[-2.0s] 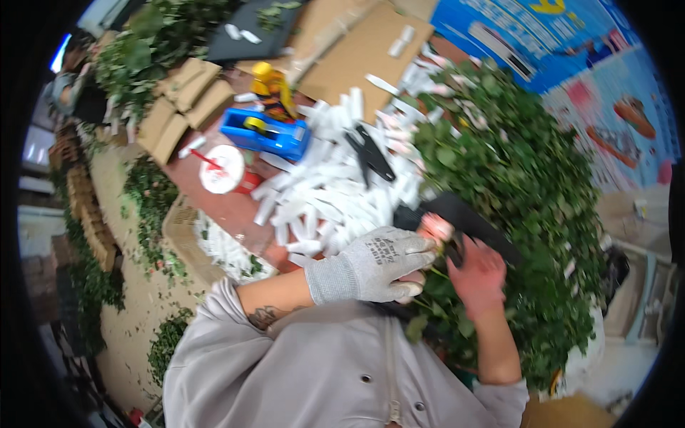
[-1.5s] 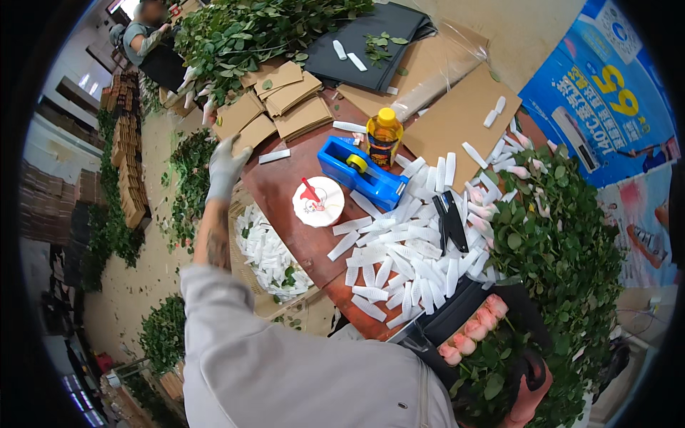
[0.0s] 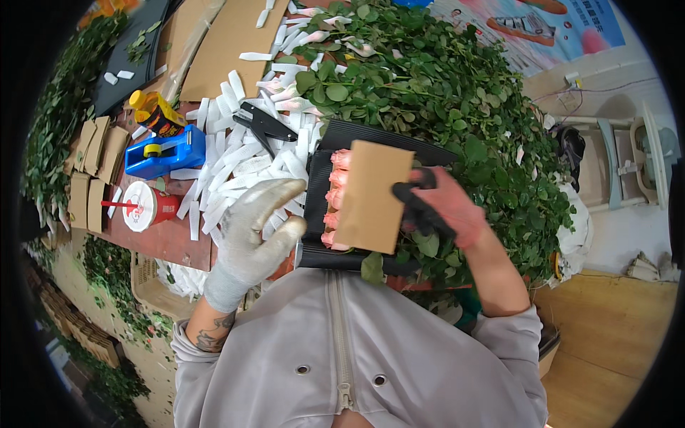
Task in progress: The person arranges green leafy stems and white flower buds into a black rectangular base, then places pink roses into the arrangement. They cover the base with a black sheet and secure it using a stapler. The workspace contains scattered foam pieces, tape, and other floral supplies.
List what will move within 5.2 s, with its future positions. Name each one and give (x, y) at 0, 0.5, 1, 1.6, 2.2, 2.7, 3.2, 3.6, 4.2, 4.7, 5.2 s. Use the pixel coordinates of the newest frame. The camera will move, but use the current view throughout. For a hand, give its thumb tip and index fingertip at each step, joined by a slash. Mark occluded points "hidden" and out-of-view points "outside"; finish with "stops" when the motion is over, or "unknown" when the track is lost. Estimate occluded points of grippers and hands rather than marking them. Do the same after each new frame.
small brown cardboard piece: (375, 197) (359, 204) (363, 214) (358, 222) (344, 214) hidden hidden hidden hidden hidden hidden
black corrugated wrapping sheet: (323, 193) (323, 193) (351, 166) (377, 178) (358, 242) (370, 211) (370, 206) stops
left hand: (297, 224)/(299, 186) (342, 248)/(355, 216) (337, 233)/(351, 210) (341, 234)/(371, 180) (336, 205)/(361, 179) (345, 199)/(350, 188) (343, 203)/(343, 193) (351, 200)/(347, 192) stops
right hand: (408, 184)/(402, 188) (372, 206)/(381, 203) (385, 179)/(385, 175) (402, 210)/(414, 190) (404, 278)/(389, 253) (418, 247)/(400, 225) (442, 259)/(450, 233) (411, 179)/(400, 186) (445, 220)/(443, 194) (419, 258)/(437, 252) (456, 261)/(473, 242)

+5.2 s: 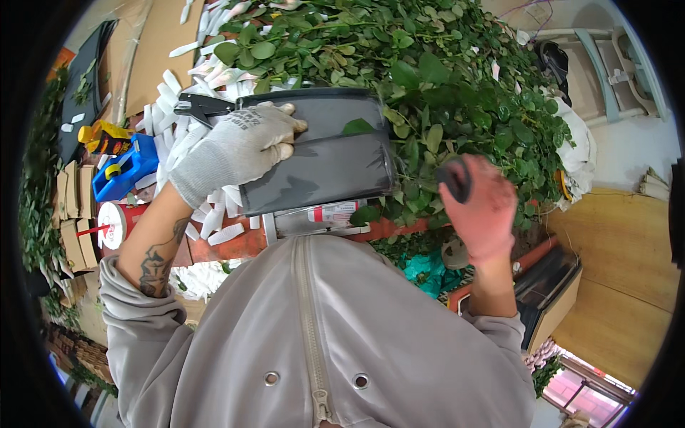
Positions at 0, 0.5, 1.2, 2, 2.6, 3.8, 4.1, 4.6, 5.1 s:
black corrugated wrapping sheet: (317, 148) (308, 144) (303, 145) (310, 143) (303, 148) stops
left hand: (288, 150)/(283, 141) (283, 153)/(282, 134) (261, 158)/(252, 134) (277, 151)/(282, 129) (231, 119)/(225, 134) (281, 152)/(278, 132) (283, 155)/(284, 135) (279, 157)/(270, 133) (288, 149)/(290, 128)
right hand: (435, 191)/(449, 165) (336, 154)/(331, 126) (332, 152)/(331, 131) (340, 159)/(334, 124) (325, 160)/(320, 136) (314, 149)/(320, 132) (316, 152)/(320, 137) (317, 147)/(314, 129) (319, 155)/(319, 130)

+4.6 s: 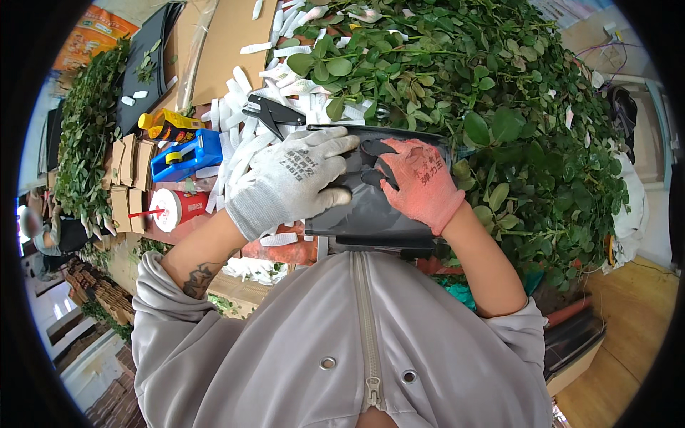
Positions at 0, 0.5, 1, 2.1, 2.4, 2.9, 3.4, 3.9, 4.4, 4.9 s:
left hand: (343, 193)/(337, 167) (353, 186)/(357, 163) (350, 184)/(347, 169) (309, 154)/(304, 173) (334, 173)/(316, 181) (328, 168)/(319, 188) (331, 191)/(326, 165) (335, 182)/(326, 168) (333, 174)/(333, 158) (332, 170)/(329, 160)
right hand: (382, 184)/(381, 165) (382, 192)/(386, 166) (373, 193)/(378, 171) (376, 185)/(380, 167) (371, 181)/(382, 167) (366, 195)/(370, 158) (368, 184)/(370, 153) (437, 193)/(441, 160) (440, 206)/(440, 175) (443, 183)/(445, 163)

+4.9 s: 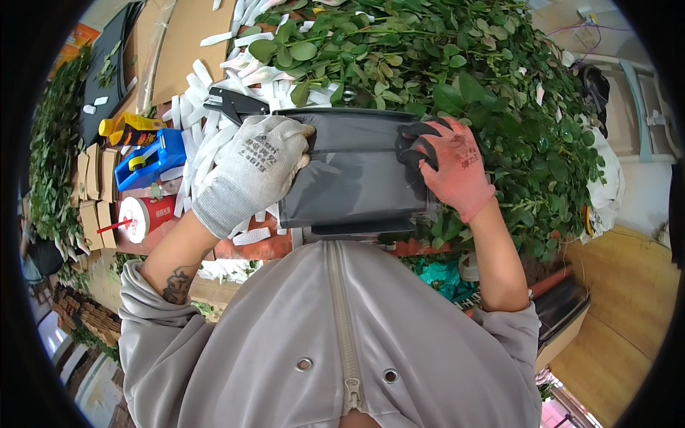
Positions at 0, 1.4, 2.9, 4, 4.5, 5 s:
black corrugated wrapping sheet: (355, 169) (348, 170) (341, 166) stops
black plier stapler: (237, 104) (237, 104) (255, 196) (251, 173) (245, 191) (238, 178)
left hand: (302, 158)/(298, 146) (280, 129)/(272, 114) (252, 240)/(235, 182) (231, 209)/(254, 164) (230, 233)/(234, 176) (219, 224)/(243, 178)
right hand: (418, 163)/(418, 143) (342, 167)/(351, 130) (327, 161)/(337, 123) stops

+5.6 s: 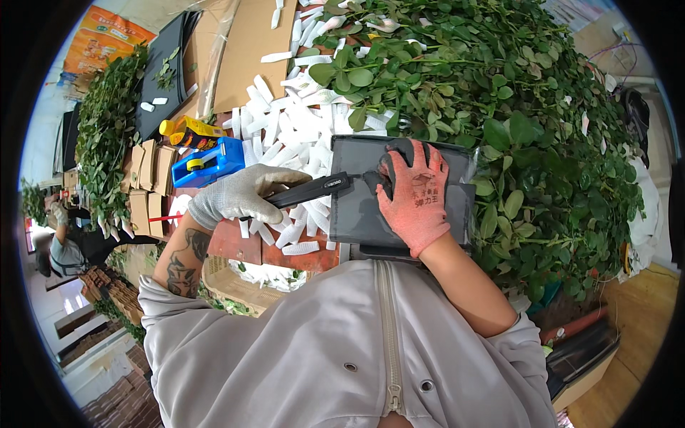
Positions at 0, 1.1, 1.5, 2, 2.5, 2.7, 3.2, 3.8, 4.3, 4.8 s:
black corrugated wrapping sheet: (394, 194) (394, 191) (389, 194) (383, 251) stops
black plier stapler: (306, 192) (288, 196) (268, 255) (293, 309) (295, 333) (279, 329) (269, 330) (247, 316) (245, 331) (250, 323)
red and white staple box: (402, 254) (402, 254) (402, 254) (402, 254) (402, 254) (402, 254) (402, 254) (402, 254) (418, 236) (417, 254)
left hand: (282, 223)/(310, 184) (279, 235)/(297, 213) (249, 267)/(286, 221) (279, 333)/(286, 284) (262, 330)/(286, 325) (254, 314)/(276, 331) (223, 341)/(260, 337) (220, 320)/(219, 304) (238, 330)/(235, 314) (244, 321)/(241, 308)
right hand: (381, 187)/(391, 153) (381, 187)/(391, 150) (381, 207)/(396, 158) (332, 346)/(314, 309) (311, 330)/(298, 325) (297, 350)/(290, 317) (299, 378)/(273, 363) (301, 331)/(296, 299) (426, 251)/(447, 227) (427, 253)/(450, 240)

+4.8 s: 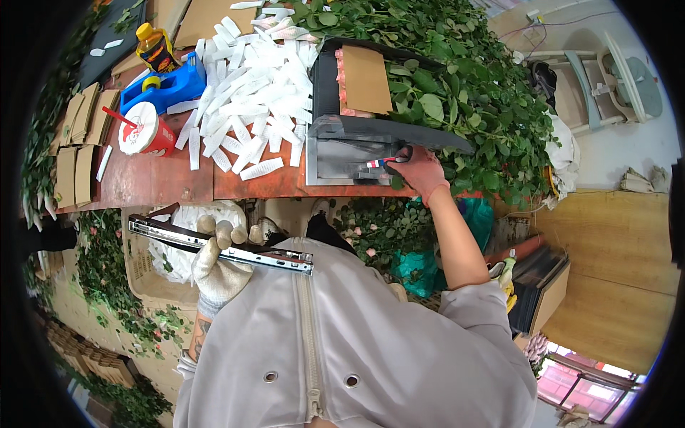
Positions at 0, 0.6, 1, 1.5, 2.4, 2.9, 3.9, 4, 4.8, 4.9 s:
black plier stapler: (221, 245) (220, 244) (222, 240) (218, 229) (221, 231) (219, 226) (222, 224) (226, 229) (227, 227) (238, 220)
red and white staple box: (383, 162) (333, 166) stops
silver strip of staples: hidden hidden hidden (318, 252) (323, 228) (320, 233) (313, 236) (292, 245) (305, 242) (316, 243)
silver strip of staples: hidden hidden hidden hidden hidden hidden hidden hidden (351, 184) (301, 197)
left hand: (210, 247)/(209, 220) (210, 245)/(210, 220) (214, 239)/(213, 215) (227, 224)/(230, 210) (235, 224)/(232, 208) (231, 220)/(223, 205) (221, 221)/(214, 205) (209, 224)/(203, 209) (231, 226)/(228, 211) (252, 220)/(252, 207)
right hand: (389, 165)/(405, 154) (382, 177)/(386, 170) (388, 166)/(392, 158) (337, 255)/(330, 248) (338, 234)/(332, 221) (340, 240)/(330, 228) (336, 225)/(331, 199) (374, 182)/(374, 171) (359, 186)/(354, 174) (314, 203)/(308, 185)

